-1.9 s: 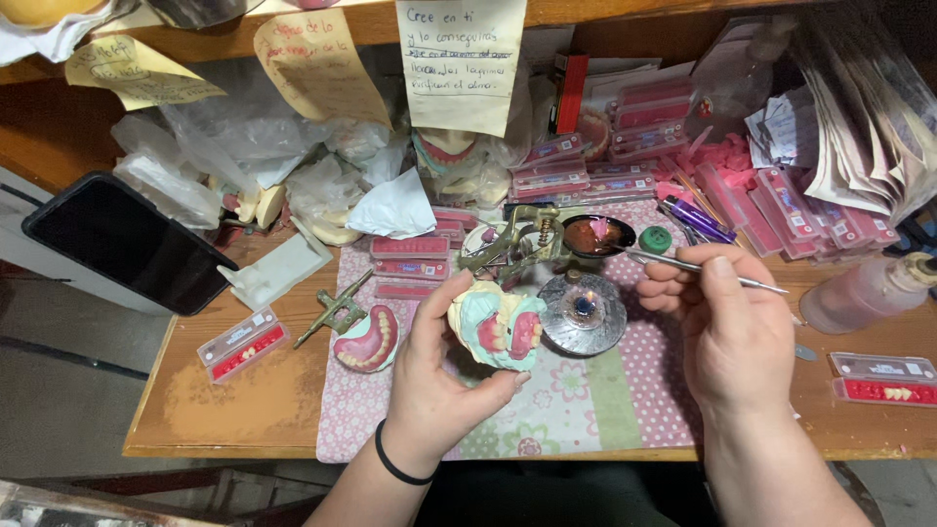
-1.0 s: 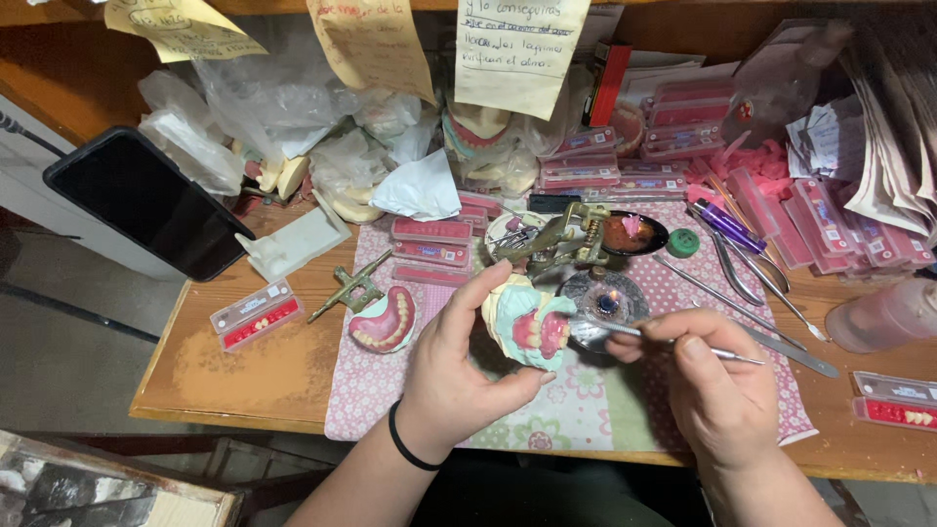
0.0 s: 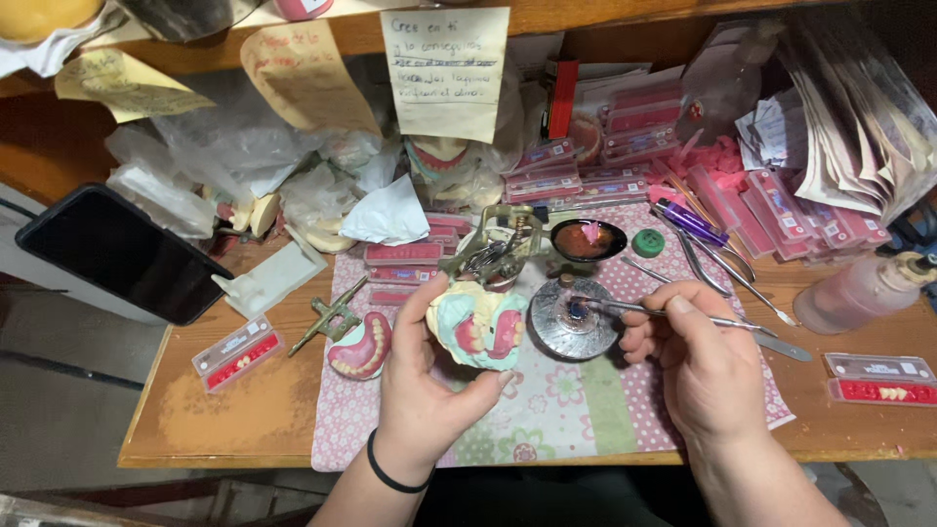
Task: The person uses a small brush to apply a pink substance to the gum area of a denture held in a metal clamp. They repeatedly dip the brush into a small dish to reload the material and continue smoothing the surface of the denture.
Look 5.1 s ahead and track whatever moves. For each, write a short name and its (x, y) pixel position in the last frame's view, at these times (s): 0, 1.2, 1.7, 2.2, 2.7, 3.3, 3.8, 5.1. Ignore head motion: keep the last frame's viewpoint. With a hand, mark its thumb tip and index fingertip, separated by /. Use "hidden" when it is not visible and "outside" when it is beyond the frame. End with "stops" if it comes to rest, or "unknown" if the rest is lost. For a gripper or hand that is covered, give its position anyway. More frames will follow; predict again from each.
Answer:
thin metal wax spatula: (671, 313) (672, 319) (676, 319) (672, 318) (674, 319) (673, 319) (628, 359) (617, 368)
left hand: (502, 372)/(440, 280) (507, 375)/(443, 284) (506, 372)/(447, 283) (504, 374)/(447, 285) (509, 374)/(449, 283) (509, 377)/(449, 287) (504, 375)/(454, 288) (502, 380)/(461, 290)
right hand: (673, 301)/(653, 304) (675, 306)/(653, 308) (676, 305)/(658, 308) (675, 306)/(654, 307) (676, 307)/(656, 311) (675, 307)/(654, 308) (636, 366)/(607, 354) (612, 374)/(584, 359)

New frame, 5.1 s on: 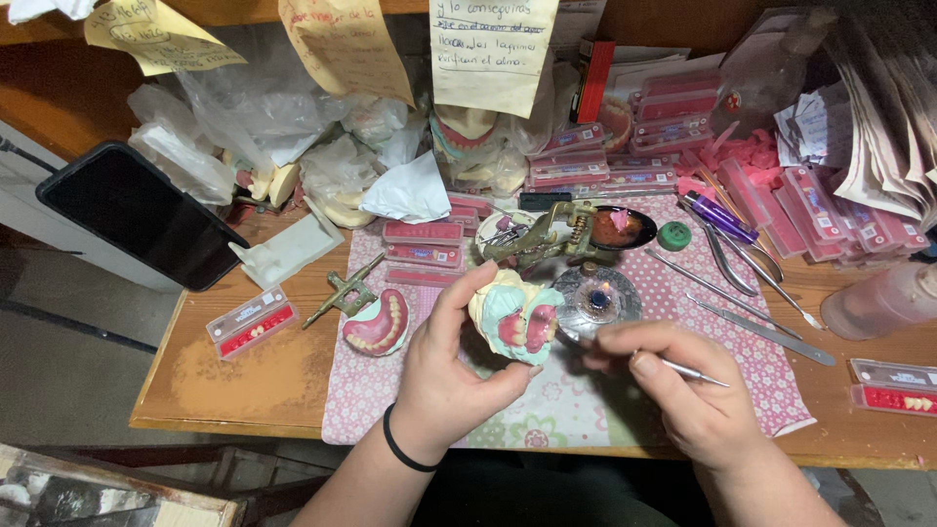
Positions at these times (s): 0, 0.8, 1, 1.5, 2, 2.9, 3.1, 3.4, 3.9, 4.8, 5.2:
thin metal wax spatula: (644, 357) (648, 347) (645, 354) (676, 321) (723, 280) (641, 366) (641, 368) (640, 370) (649, 364) (711, 270) (644, 361)
right hand: (639, 363)/(609, 346) (653, 358)/(624, 341) (651, 363)/(619, 349) (683, 326)/(664, 310) (725, 274)/(705, 266) (648, 380)/(622, 367) (647, 383)/(621, 374) (644, 385)/(617, 379) (653, 378)/(625, 362) (719, 264)/(694, 255) (645, 370)/(614, 353)

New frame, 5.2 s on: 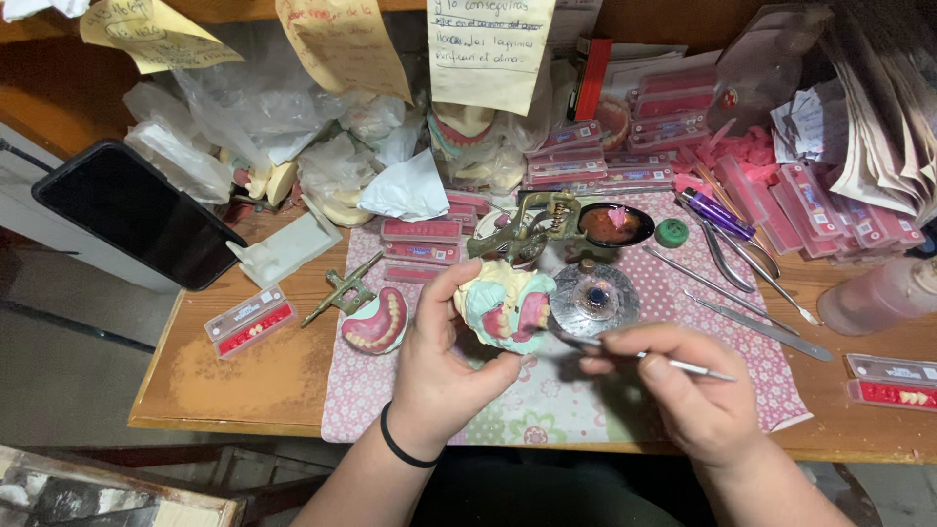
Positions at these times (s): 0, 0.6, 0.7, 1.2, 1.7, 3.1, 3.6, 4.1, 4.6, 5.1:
thin metal wax spatula: (644, 356) (637, 362) (632, 363) (619, 345) (632, 360) (698, 305) (703, 307) (718, 267) (721, 293) (641, 340)
right hand: (644, 364)/(614, 348) (645, 376)/(614, 359) (638, 375)/(608, 358) (627, 362)/(596, 343) (641, 373)/(605, 355) (705, 291)/(682, 292) (705, 294)/(684, 295) (722, 251)/(700, 254) (724, 282)/(693, 275) (650, 345)/(619, 334)

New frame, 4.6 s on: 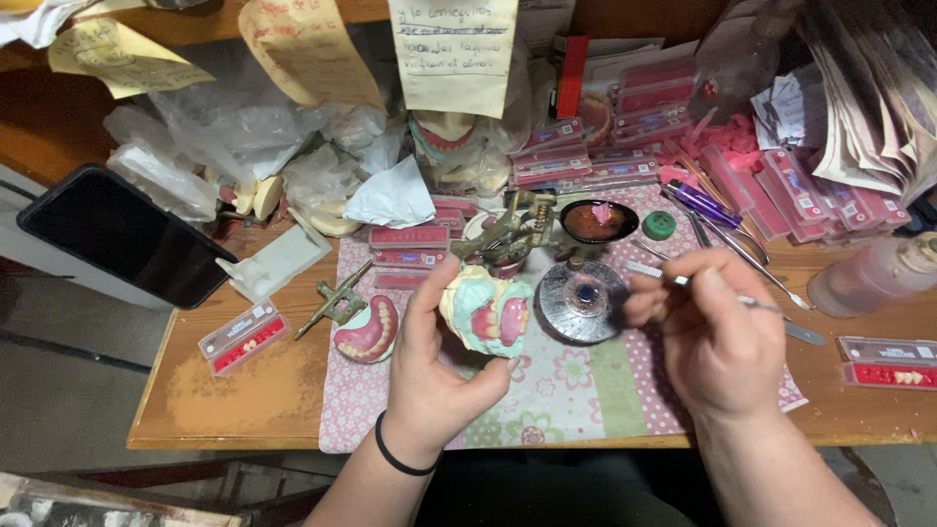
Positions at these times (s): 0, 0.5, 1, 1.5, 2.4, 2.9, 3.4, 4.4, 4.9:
thin metal wax spatula: (700, 285) (623, 337) (618, 337) (618, 335) (622, 352) (622, 343) (623, 339) (626, 339) (631, 336)
right hand: (702, 274)/(672, 269) (632, 341)/(602, 332) (624, 342)/(595, 330) (617, 341)/(588, 327) (629, 363)/(596, 347) (628, 354)/(599, 337) (629, 348)/(603, 334) (631, 351)/(604, 331) (640, 342)/(608, 323)

